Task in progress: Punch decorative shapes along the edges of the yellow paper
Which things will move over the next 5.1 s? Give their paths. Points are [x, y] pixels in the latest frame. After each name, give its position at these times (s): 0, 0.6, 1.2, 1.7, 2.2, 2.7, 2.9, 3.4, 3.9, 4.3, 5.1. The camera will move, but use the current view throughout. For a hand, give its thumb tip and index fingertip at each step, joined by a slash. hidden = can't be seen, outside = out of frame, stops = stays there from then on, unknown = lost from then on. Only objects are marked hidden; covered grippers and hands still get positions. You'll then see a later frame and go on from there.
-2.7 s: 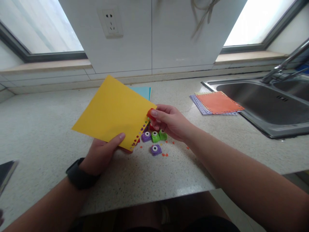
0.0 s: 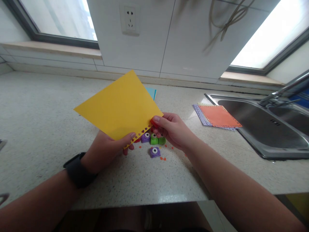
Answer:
yellow paper sheet: [121, 108] [121, 108] [120, 108] [120, 108] [120, 108] [120, 108] [119, 107] [120, 108] [118, 105] [118, 104] [115, 103]
red craft punch: [154, 122] [155, 121] [155, 121] [155, 120] [154, 120] [154, 120] [154, 120] [155, 118] [154, 117] [159, 114] [165, 123]
left hand: [138, 135]/[133, 134] [139, 135]/[134, 131] [137, 136]/[134, 133] [137, 136]/[134, 131] [138, 137]/[135, 133] [139, 137]/[135, 133] [139, 137]/[135, 133] [138, 137]/[137, 134] [137, 135]/[136, 141] [137, 133]/[134, 142] [129, 126]/[131, 129]
right hand: [152, 117]/[152, 124] [152, 116]/[152, 124] [152, 115]/[153, 123] [152, 115]/[152, 122] [152, 115]/[153, 123] [152, 115]/[153, 123] [153, 116]/[152, 122] [152, 114]/[152, 121] [153, 112]/[152, 120] [159, 106]/[158, 116] [163, 113]/[162, 116]

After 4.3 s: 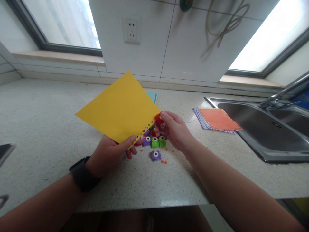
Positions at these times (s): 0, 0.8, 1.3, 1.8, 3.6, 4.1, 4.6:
yellow paper sheet: [120, 110] [118, 109] [137, 117] [108, 154] hidden hidden [113, 171]
red craft punch: [159, 119] [165, 127] hidden hidden hidden hidden hidden
red craft punch: hidden [156, 132] hidden hidden [158, 129] [154, 127] [159, 124]
left hand: [138, 137]/[136, 146] [131, 131]/[133, 133] [122, 132]/[133, 143] [99, 149]/[108, 139] unknown
right hand: [159, 111]/[158, 121] [164, 117]/[163, 120] [163, 114]/[165, 118] [146, 125]/[148, 131] [150, 138]/[155, 126] [148, 135]/[147, 124] [152, 130]/[151, 119]

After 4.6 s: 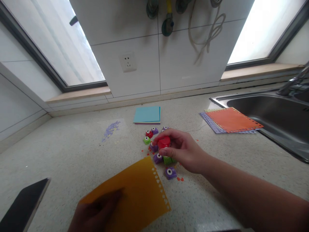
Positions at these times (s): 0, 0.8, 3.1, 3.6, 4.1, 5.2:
red craft punch: [149, 134] [149, 134] [161, 149] [159, 163] [158, 163] [153, 160]
left hand: [120, 194]/[120, 192] [118, 189]/[123, 186] [117, 193]/[120, 192] [114, 198]/[113, 194] [113, 199]/[112, 195] [120, 191]/[119, 188]
right hand: [158, 151]/[156, 140] [147, 134]/[149, 134] [161, 162]/[158, 141] [161, 182]/[156, 155] [160, 182]/[153, 155] [148, 162]/[149, 163]

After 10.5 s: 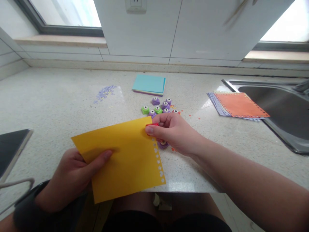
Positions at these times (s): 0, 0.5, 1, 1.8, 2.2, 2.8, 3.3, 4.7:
right hand: [144, 131]/[151, 133] [144, 132]/[152, 134] [147, 125]/[151, 129] [146, 127]/[151, 131] [145, 128]/[151, 132] [145, 128]/[151, 132] [145, 129]/[152, 132] [144, 134]/[147, 132]

